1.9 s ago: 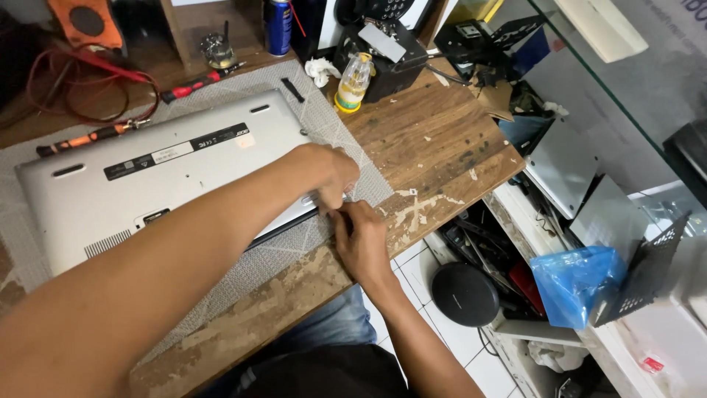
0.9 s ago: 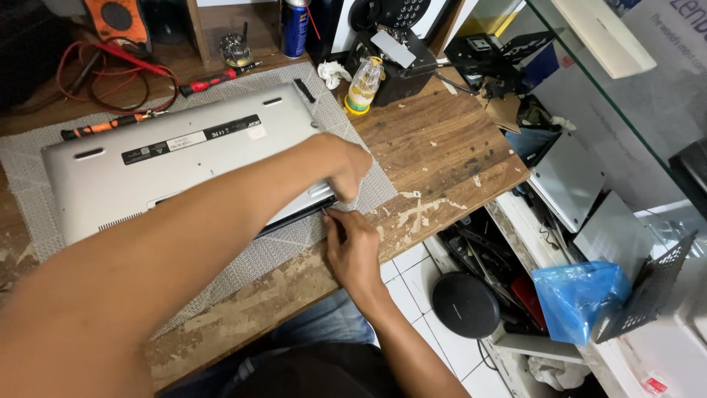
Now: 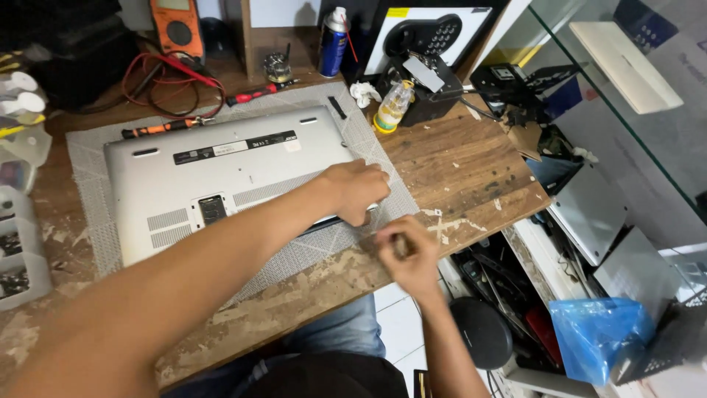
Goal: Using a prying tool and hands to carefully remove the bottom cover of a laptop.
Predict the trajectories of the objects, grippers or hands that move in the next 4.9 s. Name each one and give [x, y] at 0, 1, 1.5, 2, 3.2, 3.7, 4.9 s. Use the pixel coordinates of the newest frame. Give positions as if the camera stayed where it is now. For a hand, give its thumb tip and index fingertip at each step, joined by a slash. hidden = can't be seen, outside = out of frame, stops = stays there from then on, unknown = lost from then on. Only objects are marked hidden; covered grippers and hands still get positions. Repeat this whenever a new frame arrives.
small metal prying tool: [370, 235] [349, 138] [352, 133] [353, 131] [357, 132] [351, 136] [352, 136]
left hand: [365, 213]/[368, 202] [369, 198]/[374, 193] [257, 248]/[229, 219] [244, 242]/[227, 241] [153, 203]/[78, 181] [162, 196]/[96, 183] [165, 193]/[99, 184]
right hand: [378, 236]/[377, 233] [343, 147]/[344, 147] [352, 141]/[352, 145] [355, 139]/[354, 144] [360, 139]/[358, 144] [349, 141]/[353, 146] [347, 141]/[351, 143]

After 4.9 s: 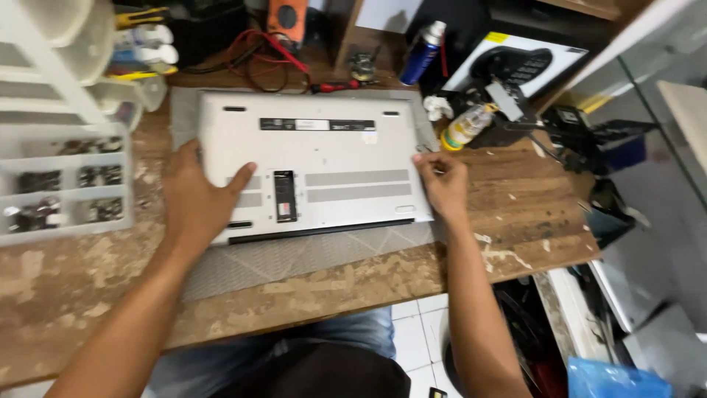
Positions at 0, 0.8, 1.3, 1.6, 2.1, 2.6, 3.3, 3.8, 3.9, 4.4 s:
small metal prying tool: [422, 149] [429, 150] [391, 193] [360, 228] [338, 233] [324, 232] [321, 230] [320, 232] [318, 232] [308, 232]
left hand: [251, 165]/[196, 144] [246, 171]/[194, 151] [240, 177]/[207, 153] [296, 238]/[283, 214] [284, 233]/[277, 223] [257, 199]/[254, 202] [306, 226]/[298, 220] [305, 229]/[300, 225] [301, 229]/[298, 225] [290, 228]/[298, 227]
right hand: [417, 153]/[419, 156] [430, 152]/[431, 151] [426, 172]/[424, 173] [368, 232]/[364, 229] [343, 241]/[340, 238] [326, 237]/[328, 236] [322, 234]/[327, 235] [318, 236]/[326, 240] [318, 236]/[324, 239] [307, 243]/[308, 241]

